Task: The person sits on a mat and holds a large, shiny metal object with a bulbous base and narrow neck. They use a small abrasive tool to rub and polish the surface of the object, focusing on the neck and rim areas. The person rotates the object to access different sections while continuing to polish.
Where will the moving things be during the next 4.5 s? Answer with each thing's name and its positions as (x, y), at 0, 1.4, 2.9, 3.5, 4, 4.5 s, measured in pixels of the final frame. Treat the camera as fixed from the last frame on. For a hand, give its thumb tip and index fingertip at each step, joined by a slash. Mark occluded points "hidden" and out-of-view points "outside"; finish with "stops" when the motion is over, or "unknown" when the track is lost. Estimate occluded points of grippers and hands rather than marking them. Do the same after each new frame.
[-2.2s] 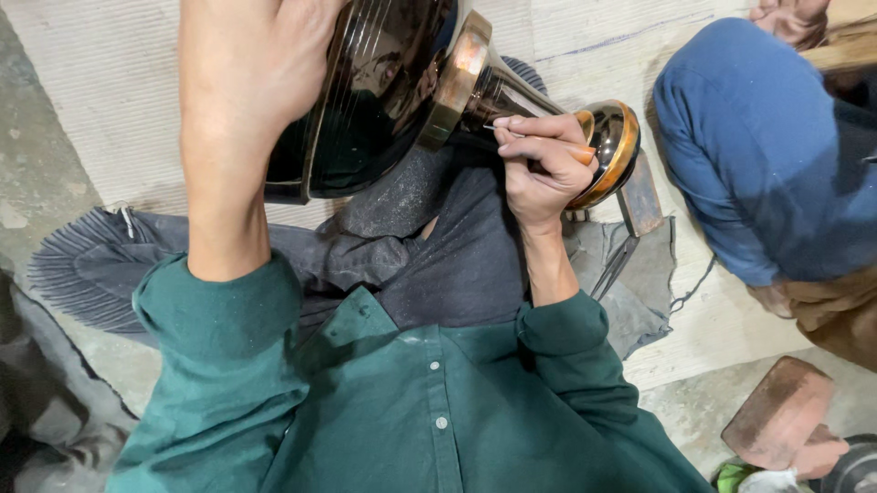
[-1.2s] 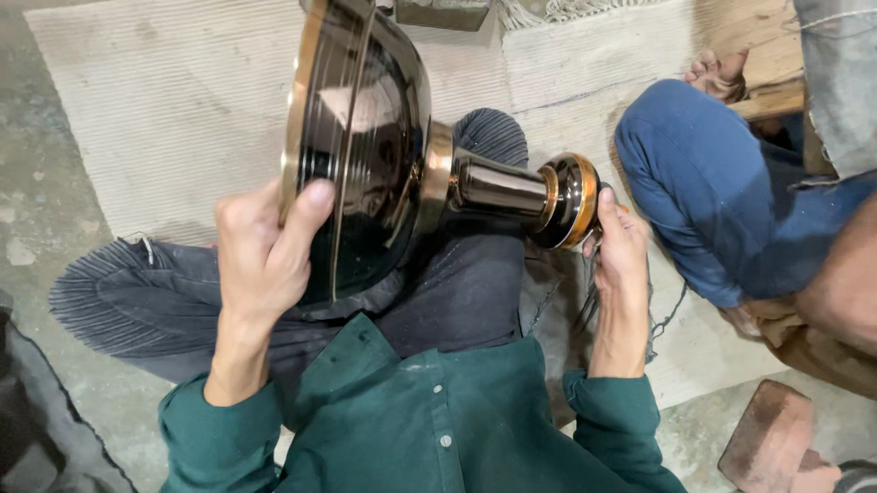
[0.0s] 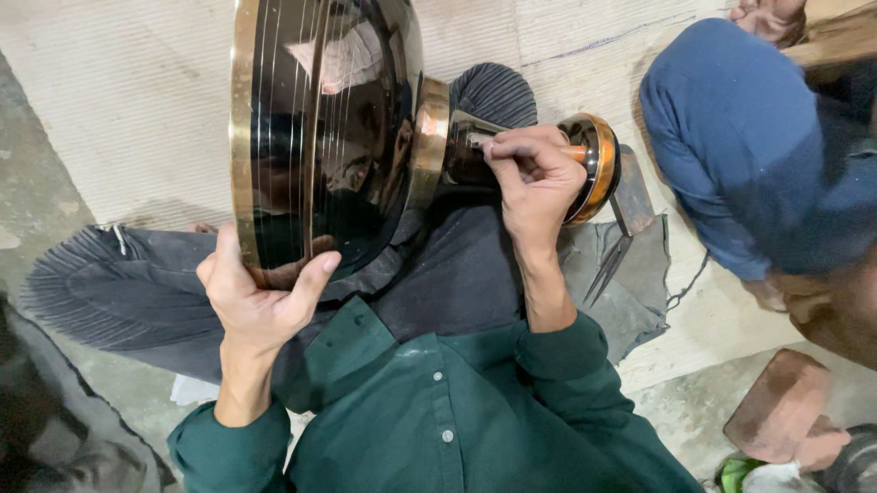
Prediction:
large shiny black and brass vase: (370, 137) (377, 124) (385, 115) stops
left hand: (330, 253)/(280, 224) (327, 208)/(273, 203) (334, 153)/(278, 141) (336, 133)/(285, 114) (330, 126)/(276, 111) (329, 117)/(282, 56)

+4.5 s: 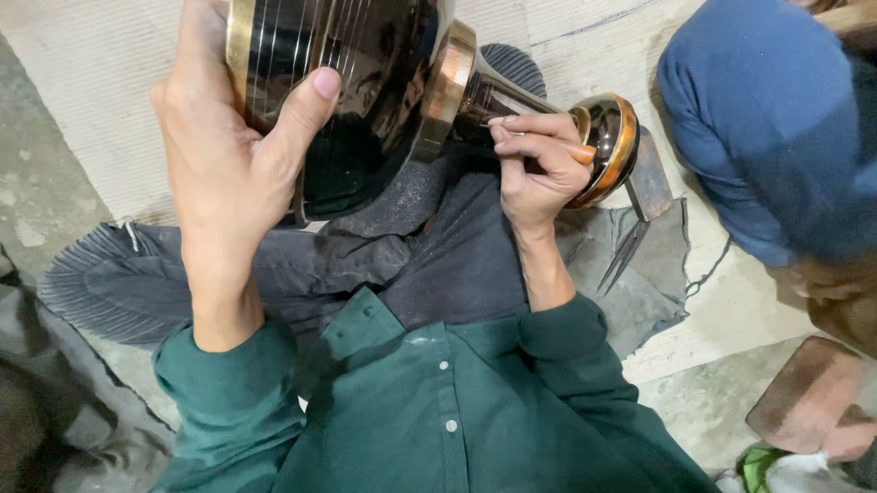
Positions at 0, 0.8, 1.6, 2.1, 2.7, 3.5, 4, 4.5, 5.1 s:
large shiny black and brass vase: (381, 79) (386, 78) (371, 116) (372, 106) (370, 108) (369, 102) (372, 92) (370, 83) (376, 74)
small orange-handled tool: (551, 144) (548, 150) (647, 182) (561, 131) (553, 123) (552, 124) (554, 127) (552, 132) (552, 134)
left hand: (317, 86)/(266, 20) (325, 71)/(277, 26) (300, 200)/(288, 185) (291, 206)/(269, 187) (300, 241)/(280, 229) (294, 222)/(269, 207) (291, 199)/(270, 198) (285, 171)/(266, 181) (279, 124)/(259, 154)
right hand: (495, 130)/(497, 145) (492, 132)/(497, 149) (645, 146)/(611, 160) (511, 132)/(532, 98) (498, 120)/(505, 114) (495, 122)/(501, 128) (496, 122)/(503, 133) stops

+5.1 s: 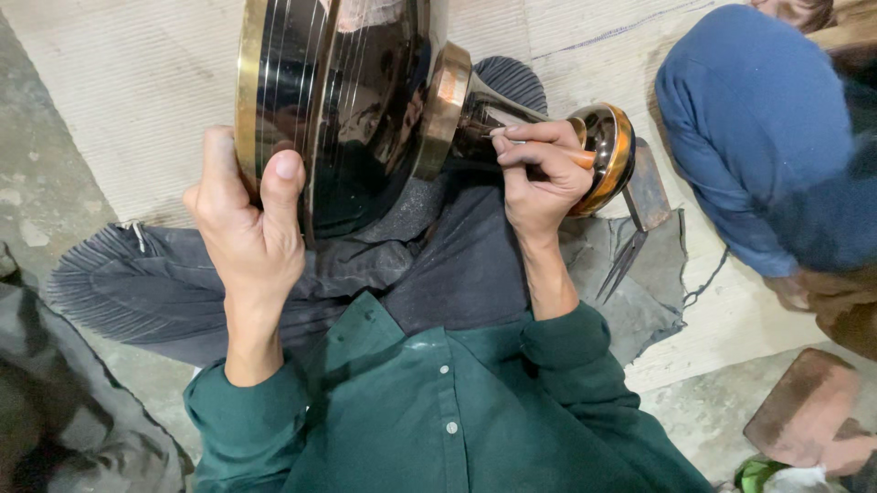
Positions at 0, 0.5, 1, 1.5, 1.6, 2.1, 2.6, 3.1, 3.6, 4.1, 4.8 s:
large shiny black and brass vase: (381, 96) (384, 91) (386, 86) (378, 81) (383, 78) (382, 116) (385, 110) (380, 106) (384, 100) (385, 94) (390, 86)
small orange-handled tool: (551, 151) (553, 152) (550, 152) (549, 142) (554, 136) (563, 101) (563, 101) (563, 103) (565, 107) (564, 107) (562, 113)
left hand: (289, 144)/(269, 170) (288, 113)/(265, 147) (285, 89)/(267, 117) (319, 193)/(289, 157) (309, 190)/(284, 160) (317, 140)/(307, 126) (309, 123)/(304, 135) (307, 113)/(304, 129) (304, 89)/(303, 101) (304, 38)/(301, 58) outside
right hand: (496, 139)/(502, 152) (499, 137)/(503, 153) (500, 139)/(502, 156) (496, 132)/(499, 147) (500, 127)/(505, 138) (502, 106)/(512, 108) (503, 105)/(511, 110) (505, 103)/(511, 111) (506, 104)/(513, 116) stops

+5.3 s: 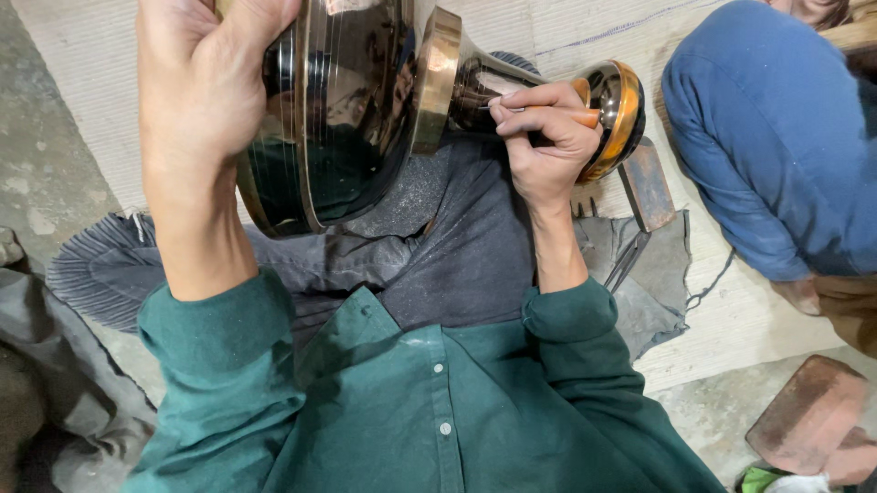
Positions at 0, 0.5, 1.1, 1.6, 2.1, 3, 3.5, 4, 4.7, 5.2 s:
large shiny black and brass vase: (373, 82) (372, 92) (367, 85) (378, 115) (376, 116) (382, 107) (382, 103) (386, 98) (390, 87) (391, 82)
small orange-handled tool: (554, 115) (561, 126) (654, 167) (718, 169) (556, 123) (566, 121) (566, 126) (567, 131) (570, 130) (567, 137)
left hand: outside/(289, 15) outside (292, 182)/(283, 167) (312, 156)/(280, 129) (324, 207)/(283, 201) (325, 195)/(283, 195) (320, 181)/(279, 181) (318, 162)/(275, 178) (320, 120)/(269, 141) (319, 84)/(276, 110)
right hand: (496, 107)/(500, 123) (504, 137)/(514, 138) (625, 140)/(618, 152) (657, 156)/(709, 119) (507, 123)/(516, 104) (507, 122)/(514, 120) (505, 127)/(515, 129) stops

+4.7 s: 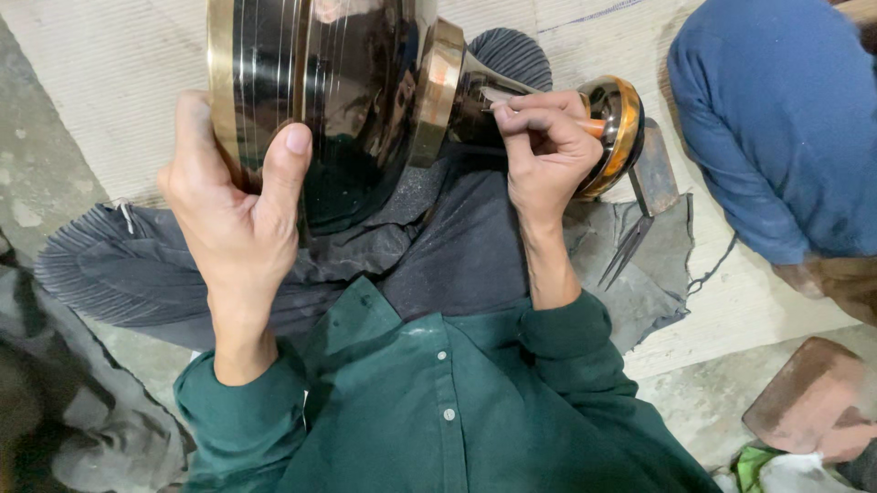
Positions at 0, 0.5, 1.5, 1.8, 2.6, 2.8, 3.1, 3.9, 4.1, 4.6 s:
large shiny black and brass vase: (373, 85) (373, 82) (373, 78) (374, 75) (357, 113) (359, 110) (357, 100) (368, 102) stops
small orange-handled tool: (559, 122) (556, 130) (549, 132) (554, 129) (558, 104) (559, 100) (555, 103) (561, 108) stops
left hand: (300, 122)/(248, 142) (297, 87)/(253, 112) (284, 76)/(254, 54) (293, 87)/(252, 85) (269, 148)/(277, 163) (267, 136)/(275, 157) (263, 119)/(274, 150) (264, 81)/(268, 125) (263, 71)/(270, 111) (262, 58)/(272, 57)

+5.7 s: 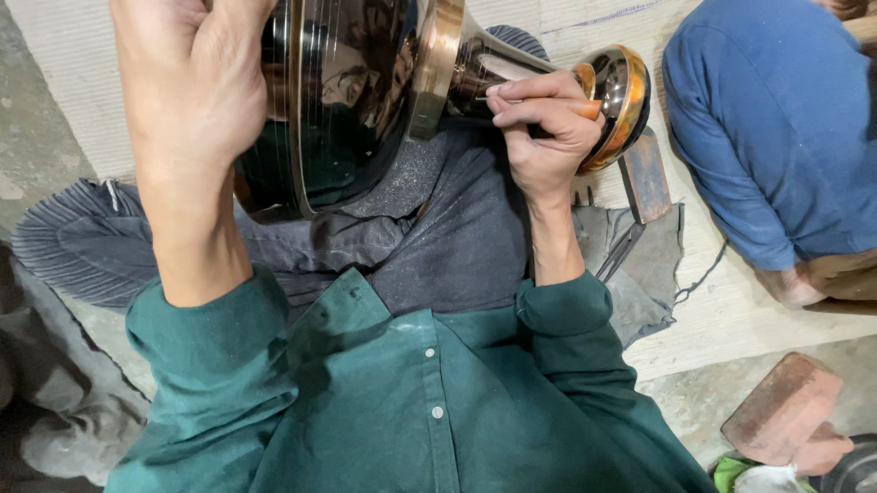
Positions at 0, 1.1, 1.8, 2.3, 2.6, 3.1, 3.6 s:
large shiny black and brass vase: (370, 68) (329, 44) outside (251, 67) (274, 37) (297, 10) (224, 72)
small orange-handled tool: (554, 104) (648, 155) (553, 310) (603, 298) (537, 327) (489, 346) (521, 321)
right hand: (484, 80)/(490, 96) (620, 121)/(611, 158) (541, 281)/(536, 314) (589, 256)/(581, 291) (525, 290)/(530, 321) (471, 320)/(476, 336) (472, 328)/(472, 320)

